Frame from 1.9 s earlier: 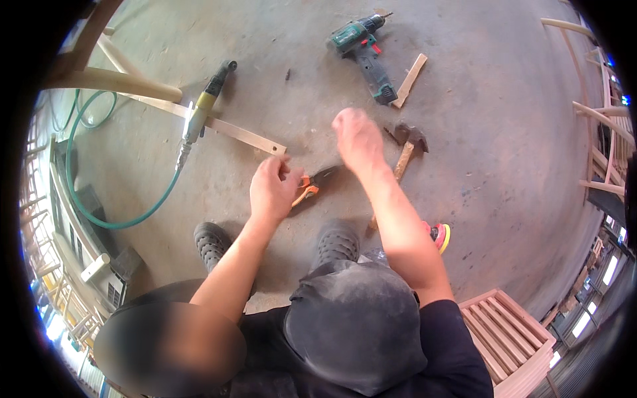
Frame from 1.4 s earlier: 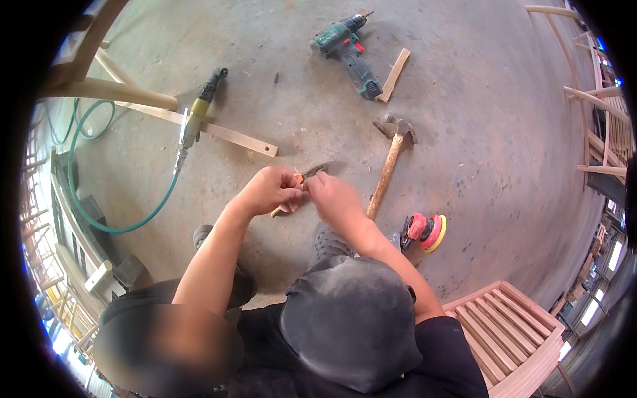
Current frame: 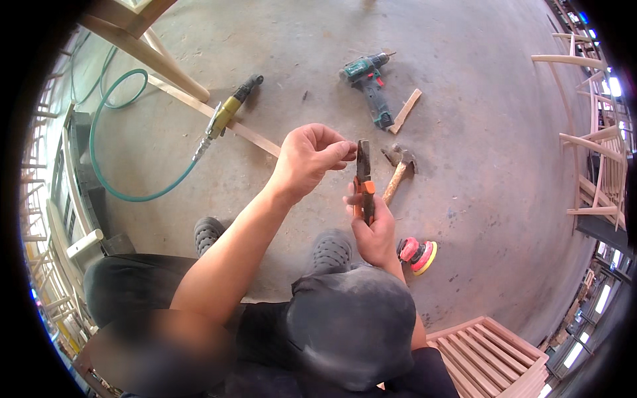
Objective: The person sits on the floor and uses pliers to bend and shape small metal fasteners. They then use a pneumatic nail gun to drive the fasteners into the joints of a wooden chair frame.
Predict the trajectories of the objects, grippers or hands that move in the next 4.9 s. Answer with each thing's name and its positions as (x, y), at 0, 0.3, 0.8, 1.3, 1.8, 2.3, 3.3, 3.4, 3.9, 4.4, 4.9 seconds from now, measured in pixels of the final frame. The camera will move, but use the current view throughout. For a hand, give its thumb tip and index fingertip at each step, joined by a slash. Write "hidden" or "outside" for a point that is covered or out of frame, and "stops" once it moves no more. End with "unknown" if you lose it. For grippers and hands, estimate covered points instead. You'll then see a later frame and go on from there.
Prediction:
orange-handled pliers: (364, 182) (366, 185) (374, 192) (373, 194) (365, 192) (385, 186) (375, 193) (375, 193) (378, 195) (382, 189) (380, 190)
small metal fastener: (355, 151) (356, 152) (368, 152) (375, 151) (370, 148) (388, 148) (376, 148) (376, 148) (385, 150) stops
left hand: (348, 143)/(345, 147) (351, 148)/(345, 150) (361, 151)/(359, 149) (364, 149)/(366, 149) (362, 143)/(361, 146) (369, 136)/(369, 144) (367, 135)/(368, 142) (366, 135)/(368, 142) (369, 153)/(372, 149) (370, 152)/(366, 153) (370, 157)/(364, 156)
right hand: (359, 217)/(354, 193) (365, 218)/(360, 199) (365, 216)/(366, 202) (362, 227)/(352, 202) (355, 224)/(345, 196) (375, 205)/(386, 175) (361, 224)/(353, 192) (360, 225)/(352, 194) (353, 224)/(347, 202) (360, 215)/(365, 188) (366, 218)/(362, 200)

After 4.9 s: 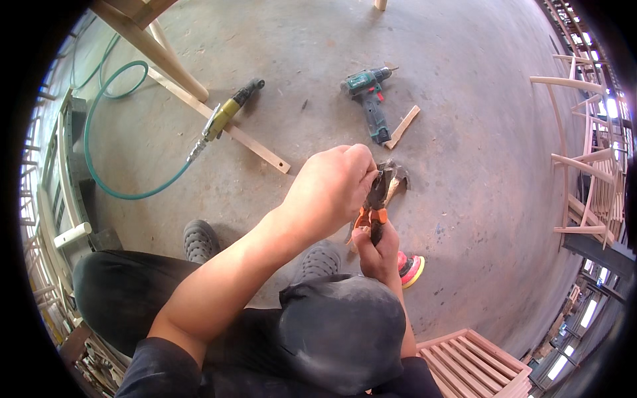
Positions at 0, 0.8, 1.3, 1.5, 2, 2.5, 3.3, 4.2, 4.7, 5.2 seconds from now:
orange-handled pliers: (374, 205) (375, 207) (373, 204) (373, 204) (371, 205) (374, 207) (377, 206) (370, 216) (357, 206) (365, 200)
small metal fastener: (381, 168) (380, 167) (378, 164) (379, 163) (378, 164) (383, 166) (384, 167) hidden hidden (365, 164)
left hand: (369, 175)/(363, 173) (371, 178)/(364, 176) (368, 172)/(360, 172) (369, 169)/(360, 171) (367, 167)/(359, 169) (371, 171)/(364, 170) (374, 169)/(365, 169) (380, 187)/(353, 186) (356, 175)/(340, 179) (349, 165)/(348, 170)
right hand: (359, 232)/(356, 214) (352, 234)/(351, 218) (353, 233)/(349, 213) (354, 232)/(350, 211) (349, 232)/(347, 217) (352, 230)/(350, 215) (359, 230)/(356, 211) (355, 231)/(354, 216) (349, 222)/(363, 194) (355, 224)/(364, 197)

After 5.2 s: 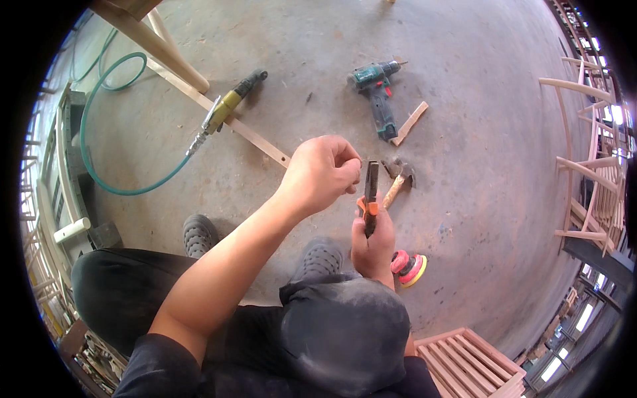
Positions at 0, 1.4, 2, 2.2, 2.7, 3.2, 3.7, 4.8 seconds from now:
orange-handled pliers: (370, 199) (367, 208) (362, 217) (362, 216) (367, 211) (368, 207) (371, 208) (374, 206)
small metal fastener: (371, 162) (370, 160) (372, 164) (373, 165) (374, 168) (374, 168) (380, 170) (383, 171)
left hand: (356, 163)/(354, 168) (355, 165)/(361, 158) (371, 191)/(360, 170) (372, 193)/(359, 172) (367, 169)/(367, 172) (364, 170)/(362, 171) (368, 174)/(362, 174) (372, 176)/(366, 178)
right hand: (359, 223)/(369, 196) (362, 243)/(345, 213) (354, 235)/(337, 224) (352, 234)/(337, 225) (352, 229)/(340, 220) (354, 228)/(353, 205) (353, 229)/(352, 212) (357, 228)/(357, 206)

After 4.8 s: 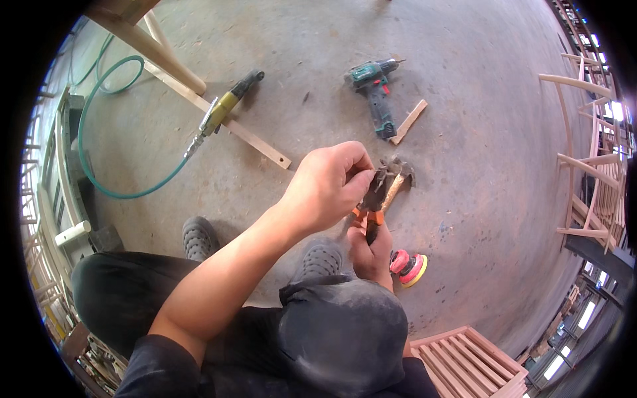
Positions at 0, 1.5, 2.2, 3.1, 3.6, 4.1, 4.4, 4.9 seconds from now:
orange-handled pliers: (372, 206) (373, 208) (376, 219) (374, 215) (370, 213) (370, 220) (357, 201) (350, 172)
small metal fastener: (380, 170) (377, 171) hidden (376, 183) (370, 180) hidden hidden hidden
left hand: (368, 176)/(362, 178) (365, 177)/(359, 176) (384, 201)/(358, 196) (366, 184)/(362, 185) (361, 184)/(353, 185) (371, 208)/(350, 194) (357, 188)/(335, 189) (353, 178)/(348, 191)
right hand: (355, 228)/(355, 206) (358, 231)/(361, 207) (360, 235)/(366, 209) (361, 235)/(366, 205) (360, 236)/(365, 203) (356, 239)/(360, 215) (351, 223)/(360, 202) (338, 188)/(364, 170)

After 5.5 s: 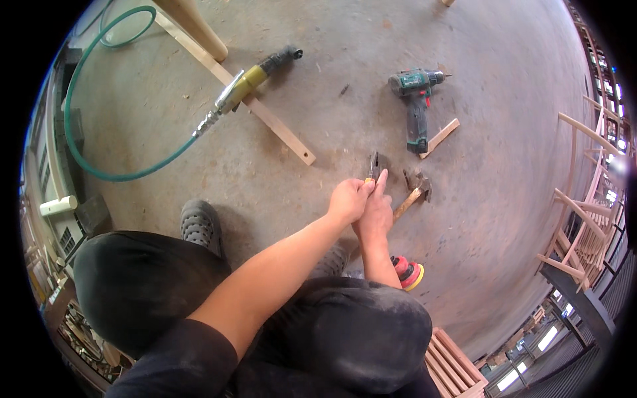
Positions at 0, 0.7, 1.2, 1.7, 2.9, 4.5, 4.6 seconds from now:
orange-handled pliers: (372, 175) (382, 195) (406, 217) (406, 236) (380, 221) (399, 233) (400, 233)
small metal fastener: hidden (381, 165) (411, 187) (424, 200) hidden (409, 197) (409, 197)
left hand: (373, 183)/(369, 194) (377, 163)/(379, 169) (407, 192)/(405, 193) (417, 196)/(417, 196) (398, 230)/(379, 242) (405, 198)/(403, 198) (405, 198)/(403, 198)
right hand: (359, 191)/(387, 172) (374, 226)/(385, 188) (403, 235)/(430, 207) (393, 269)/(388, 232) (376, 239)/(370, 237) (384, 256)/(383, 234) (385, 255)/(384, 234)

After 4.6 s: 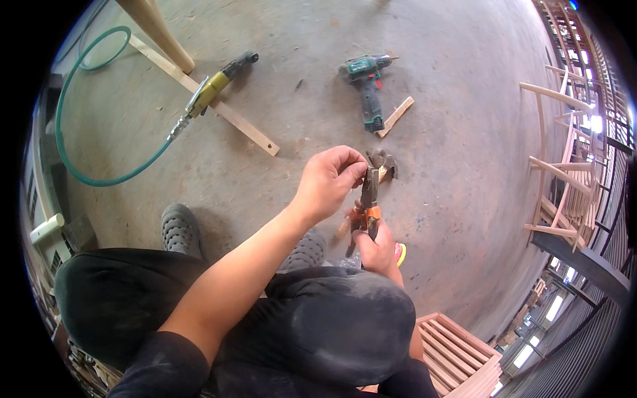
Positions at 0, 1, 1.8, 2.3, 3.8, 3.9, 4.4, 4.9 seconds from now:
orange-handled pliers: (368, 207) (397, 218) (408, 230) (409, 227) (397, 219) (396, 219) (397, 227) (385, 222)
small metal fastener: (369, 168) (403, 198) (422, 212) (421, 211) (405, 194) (405, 194) (405, 204) (387, 193)
left hand: (364, 167)/(363, 169) (397, 198)/(392, 196) (412, 215)/(412, 211) (414, 215)/(416, 208) (400, 195)/(391, 196) (399, 195)/(390, 195) (398, 201)/(390, 202) (387, 198)/(390, 189)
right hand: (358, 231)/(354, 211) (389, 224)/(411, 191) (392, 229)/(410, 205) (397, 226)/(413, 203) (385, 234)/(389, 208) (385, 234)/(387, 210) (385, 231)/(389, 214) (379, 241)/(379, 208)

